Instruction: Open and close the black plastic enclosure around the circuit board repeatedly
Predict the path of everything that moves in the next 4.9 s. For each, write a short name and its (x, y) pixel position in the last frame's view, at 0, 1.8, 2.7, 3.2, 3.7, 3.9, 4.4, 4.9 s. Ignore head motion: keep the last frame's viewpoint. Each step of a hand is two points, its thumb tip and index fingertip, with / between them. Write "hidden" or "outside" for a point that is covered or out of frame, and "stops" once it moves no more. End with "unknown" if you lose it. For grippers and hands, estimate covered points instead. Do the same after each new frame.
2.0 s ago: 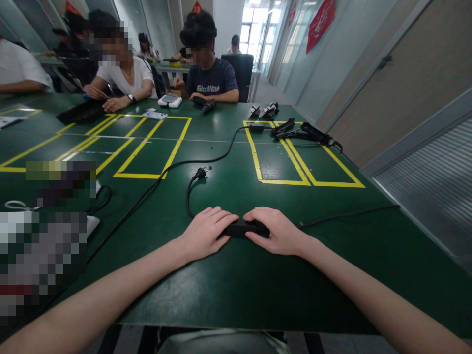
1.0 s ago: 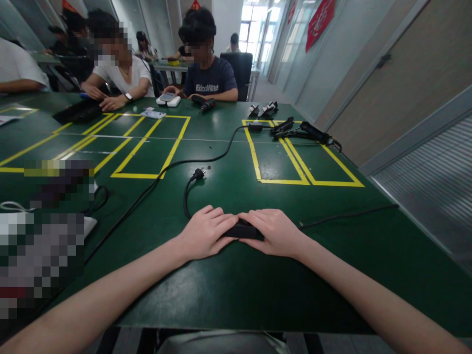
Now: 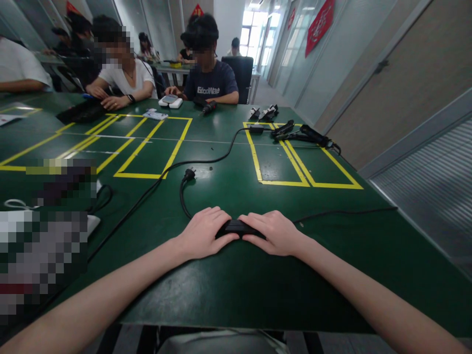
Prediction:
black plastic enclosure cover: (235, 225) hidden (344, 182) hidden hidden hidden hidden (236, 203)
black plastic enclosure base: (236, 232) hidden (338, 187) (336, 185) (320, 186) (274, 197) (230, 254) (229, 243)
circuit board with black power cord: hidden hidden (339, 184) (353, 179) (332, 183) (280, 191) (253, 230) (254, 230)
left hand: (239, 236)/(228, 228) (230, 232)/(238, 226) (230, 233)/(236, 229) (229, 233)/(237, 229) (229, 233)/(236, 230) (230, 233)/(238, 226) (234, 244)/(238, 230) (230, 235)/(232, 224)

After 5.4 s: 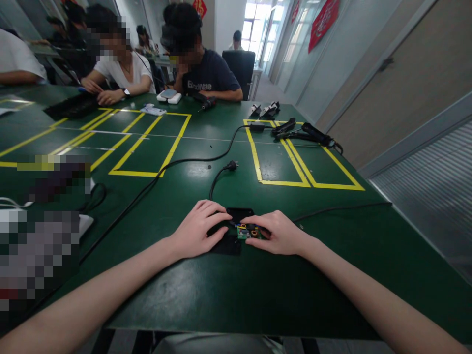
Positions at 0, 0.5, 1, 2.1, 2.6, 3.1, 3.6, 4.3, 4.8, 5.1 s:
black plastic enclosure cover: (239, 213) (239, 213) (239, 213) (239, 213) (239, 213) (239, 213) (239, 213) (239, 213) (233, 205) (234, 209)
black plastic enclosure base: (226, 245) (226, 245) (232, 235) (236, 233) stops
circuit board with black power cord: (249, 232) (241, 223) (236, 219) (236, 216) (234, 215) (237, 228) stops
left hand: (226, 227)/(232, 222) (222, 221)/(223, 219) (219, 219)/(226, 212) (223, 222)/(224, 207) (221, 216)/(221, 208) (218, 225)/(217, 228) (217, 224)/(217, 225) (222, 223)/(222, 227) (227, 236)/(232, 205) (228, 236)/(234, 204)
right hand: (244, 241)/(239, 225) (240, 238)/(242, 215) (242, 231)/(240, 214) (250, 227)/(240, 207) (252, 220)/(243, 208) (255, 219)/(266, 232) (253, 221)/(250, 227) (250, 218)/(246, 213) (250, 218)/(238, 215) (250, 216)/(246, 214)

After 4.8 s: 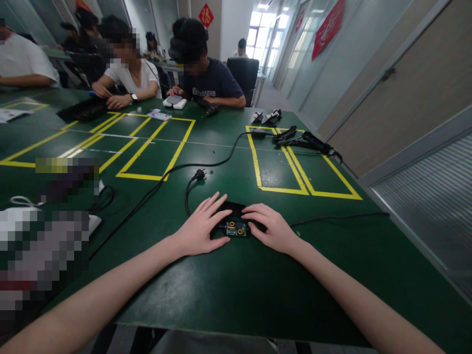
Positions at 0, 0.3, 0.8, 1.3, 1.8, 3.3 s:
black plastic enclosure cover: (233, 209) (234, 214) (236, 224) (236, 228) (243, 230) (238, 225)
left hand: (227, 239)/(232, 210) (227, 239)/(235, 208) (229, 236)/(233, 229) (230, 238)/(237, 227) (234, 238)/(244, 219) (247, 233)/(227, 238)
right hand: (249, 222)/(238, 220) (250, 221)/(245, 218) (246, 236)/(241, 226) (245, 238)/(244, 233) (244, 236)/(240, 229) (249, 232)/(237, 220)

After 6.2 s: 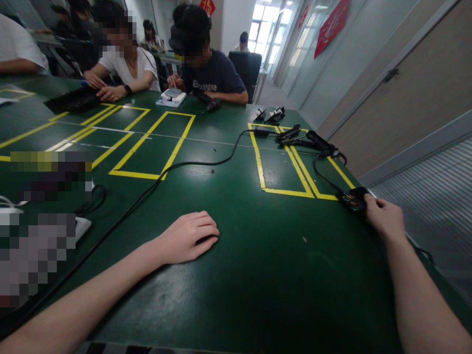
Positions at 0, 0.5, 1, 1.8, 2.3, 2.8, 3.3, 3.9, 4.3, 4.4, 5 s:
black plastic enclosure cover: (360, 195) hidden hidden (211, 241) (176, 204) (229, 222) (228, 238) (232, 226) stops
black plastic enclosure base: (349, 203) (348, 200) (314, 197) (224, 274) stops
circuit board with black power cord: (353, 201) (367, 195) (327, 197) (261, 236) (264, 239) (236, 275) (235, 255) (232, 237) (230, 236) (230, 236) (228, 258)
left hand: (217, 238)/(219, 240) (217, 238)/(219, 240) (217, 237)/(219, 240) (225, 251)/(230, 231) (195, 206)/(183, 192) (227, 234)/(240, 213) (228, 267)/(238, 230) (222, 241)/(220, 235) (218, 242)/(216, 237) (217, 241)/(215, 237) (215, 287)/(214, 253)
right hand: (362, 194)/(358, 200) (357, 192)/(380, 183) (312, 197)/(318, 197) (253, 241)/(250, 228) (257, 251)/(255, 237) (229, 292)/(229, 269) (227, 266)/(228, 249) (236, 245)/(232, 222) (238, 245)/(232, 230) (239, 242)/(234, 228) (237, 291)/(232, 248)

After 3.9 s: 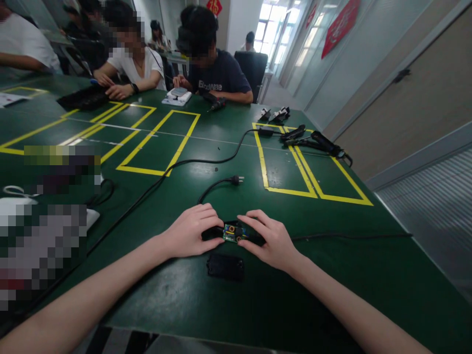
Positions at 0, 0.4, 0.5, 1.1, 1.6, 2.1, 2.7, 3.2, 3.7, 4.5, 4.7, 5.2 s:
black plastic enclosure base: (226, 267) (226, 267) (226, 267) (227, 269) (233, 249) (236, 249) (230, 255) (232, 244) (232, 245) (233, 243) (233, 243) (231, 247)
circuit board with black power cord: (234, 233) (232, 232) (232, 232) (230, 253) (233, 240) (233, 238) (231, 249) (231, 239) (232, 240) (233, 238) (232, 238) (231, 243)
left hand: (224, 237)/(222, 231) (220, 237)/(218, 233) (219, 237)/(217, 232) (216, 280)/(216, 248) (221, 250)/(210, 252) (227, 246)/(219, 247) (220, 267)/(218, 245) (221, 250)/(218, 233) (218, 242)/(219, 240) (223, 241)/(213, 242) (226, 244)/(214, 242) (227, 252)/(236, 216)
right hand: (237, 241)/(234, 219) (240, 241)/(234, 226) (240, 239)/(236, 225) (237, 285)/(233, 244) (238, 252)/(238, 247) (239, 243)/(243, 250) (239, 256)/(237, 243) (247, 242)/(245, 239) (251, 243)/(248, 248) (249, 244)/(250, 249) (249, 244)/(248, 247) (243, 231)/(240, 221)

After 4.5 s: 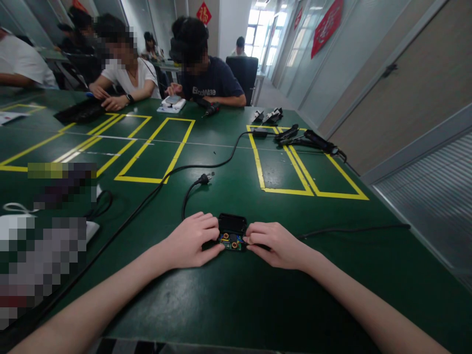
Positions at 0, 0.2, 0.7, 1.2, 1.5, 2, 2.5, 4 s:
black plastic enclosure cover: (232, 223) (232, 223) (232, 227) (232, 236) (233, 237) (230, 243) stops
left hand: (222, 244)/(212, 246) (225, 248)/(213, 246) (227, 256)/(234, 219) (226, 254)/(238, 227) (228, 254)/(238, 228) (229, 252)/(236, 229) (230, 251)/(234, 234) (234, 260)/(223, 242)
right hand: (248, 246)/(250, 251) (248, 246)/(248, 249) (242, 233)/(239, 223) (245, 240)/(240, 234) (247, 240)/(243, 239) (241, 256)/(243, 250) (242, 253)/(244, 249) (239, 251)/(231, 238)

